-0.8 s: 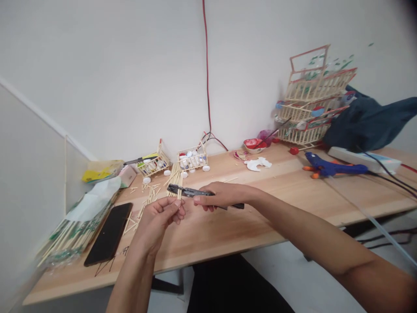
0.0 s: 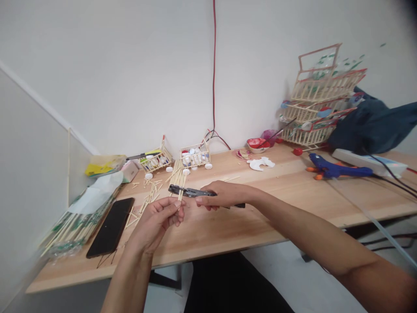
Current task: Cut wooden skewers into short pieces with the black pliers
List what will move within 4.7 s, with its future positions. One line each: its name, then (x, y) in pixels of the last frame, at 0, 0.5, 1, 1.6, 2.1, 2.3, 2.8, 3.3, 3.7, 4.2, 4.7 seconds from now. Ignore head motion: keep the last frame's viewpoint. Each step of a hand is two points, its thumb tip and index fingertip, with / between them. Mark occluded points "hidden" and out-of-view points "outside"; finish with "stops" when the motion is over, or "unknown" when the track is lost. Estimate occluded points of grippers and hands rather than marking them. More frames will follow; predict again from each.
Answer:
black pliers: (198, 194) (197, 195) (198, 196) (196, 201) (190, 208) (188, 209) (186, 209) (186, 210) (183, 211) (181, 220) (185, 212)
small bunch of wooden skewers: (180, 195) (178, 197) (179, 198) (178, 202) (175, 208) (173, 210) (171, 212) (170, 213) (167, 215) (164, 228) (150, 227)
left hand: (183, 203)/(185, 208) (182, 205)/(183, 209) (183, 204)/(182, 209) (178, 210)/(180, 218) (174, 217)/(177, 223) (172, 219)/(175, 228) (170, 221)/(173, 229) (169, 221)/(173, 229) (168, 223)/(171, 229) (164, 233)/(166, 242) (155, 231)/(154, 234)
right hand: (195, 202)/(203, 209) (194, 204)/(203, 211) (194, 203)/(206, 211) (190, 210)/(204, 213) (184, 217)/(200, 215) (180, 218)/(199, 215) (178, 218)/(199, 215) (178, 218)/(199, 216) (176, 222)/(199, 217) (172, 231)/(196, 220) (181, 219)/(204, 221)

